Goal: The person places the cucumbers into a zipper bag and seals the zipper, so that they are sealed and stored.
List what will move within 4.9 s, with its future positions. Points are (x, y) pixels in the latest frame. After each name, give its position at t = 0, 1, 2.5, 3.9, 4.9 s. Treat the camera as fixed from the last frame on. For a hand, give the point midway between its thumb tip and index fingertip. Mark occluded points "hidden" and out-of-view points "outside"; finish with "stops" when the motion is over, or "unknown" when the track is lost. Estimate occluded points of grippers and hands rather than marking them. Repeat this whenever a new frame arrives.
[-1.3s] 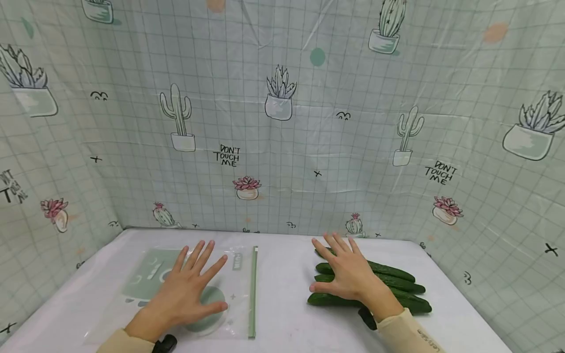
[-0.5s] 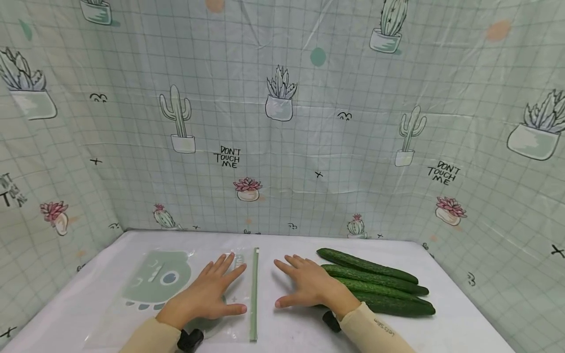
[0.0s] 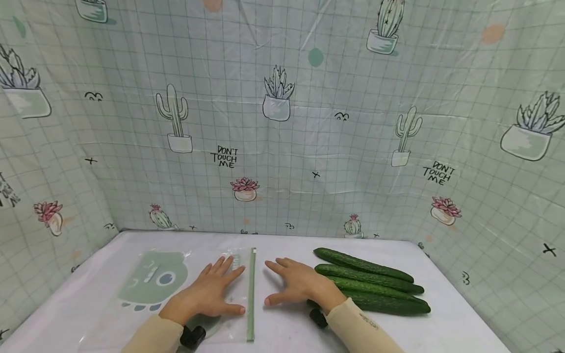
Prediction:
right hand: (267, 278) (256, 288) stops

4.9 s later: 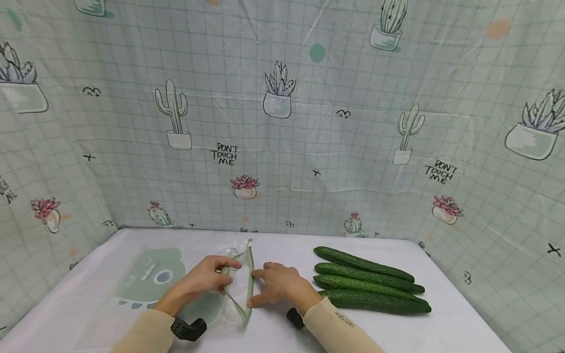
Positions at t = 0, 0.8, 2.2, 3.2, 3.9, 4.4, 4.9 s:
long green cucumber: (370, 301) (370, 301) (370, 301) (369, 302) (357, 302) (340, 296) (308, 297)
right hand: (253, 286) (253, 286) (320, 286) (336, 298) (340, 300) (323, 293) (292, 294)

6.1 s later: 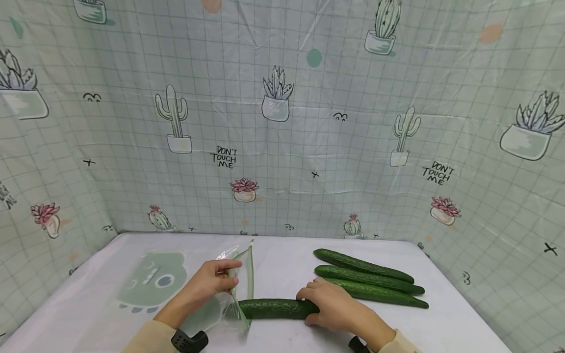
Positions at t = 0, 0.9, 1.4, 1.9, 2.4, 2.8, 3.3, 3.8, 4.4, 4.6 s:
long green cucumber: (288, 309) (254, 308) (241, 313) (242, 314) (237, 313) (210, 309) (199, 310) (197, 309) (187, 309) (186, 311)
right hand: (302, 310) (274, 308) (259, 314) (281, 315) (278, 311) (260, 304) (257, 309) (256, 305) (252, 304) (257, 305)

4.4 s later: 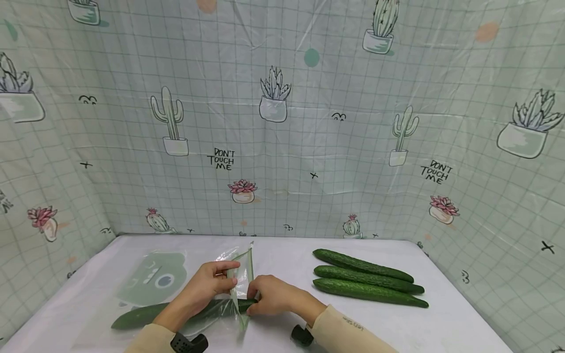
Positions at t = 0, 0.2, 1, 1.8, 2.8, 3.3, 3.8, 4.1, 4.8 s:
long green cucumber: (185, 312) (184, 314) (174, 313) (167, 315) (162, 315) stops
long green cucumber: (371, 291) (371, 291) (371, 291) (371, 291) (371, 291) (371, 291) (370, 291) (370, 292) (356, 294)
right hand: (251, 306) (257, 307) (246, 305) (247, 308) (263, 290) (322, 275) (336, 280) (338, 285) (326, 288)

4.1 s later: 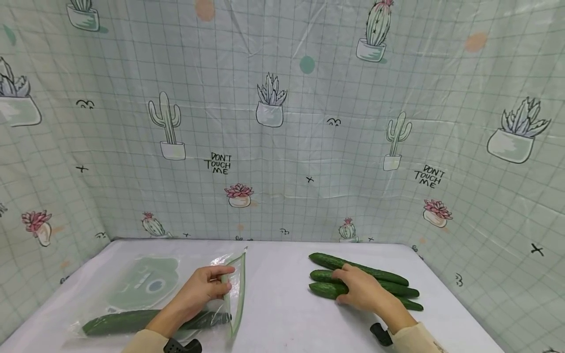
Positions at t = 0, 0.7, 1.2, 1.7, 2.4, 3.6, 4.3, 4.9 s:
long green cucumber: (365, 295) (351, 297) (298, 300) (270, 300) (264, 303) (259, 300) (227, 300) (212, 303)
right hand: (334, 288) (322, 292) (271, 297) (243, 300) (267, 302) (301, 299) (263, 298) (263, 304)

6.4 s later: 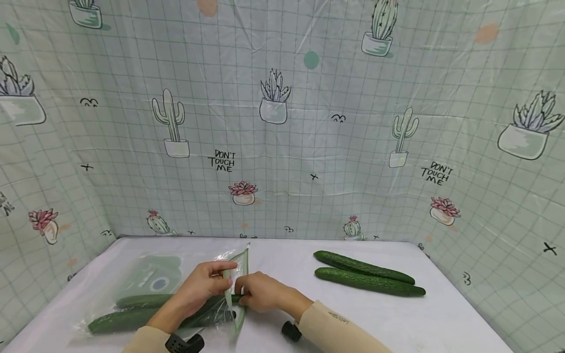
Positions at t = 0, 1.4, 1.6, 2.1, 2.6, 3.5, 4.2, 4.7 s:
long green cucumber: (181, 301) (169, 303) stops
long green cucumber: (370, 282) (370, 282) (370, 282) (370, 282) (370, 282) (331, 290) (265, 288) (258, 290)
left hand: (238, 270) (232, 270) (229, 272) (224, 270) stops
right hand: (242, 297) (271, 292) (294, 286) (339, 274) (355, 278) (317, 288) (257, 288) (255, 291)

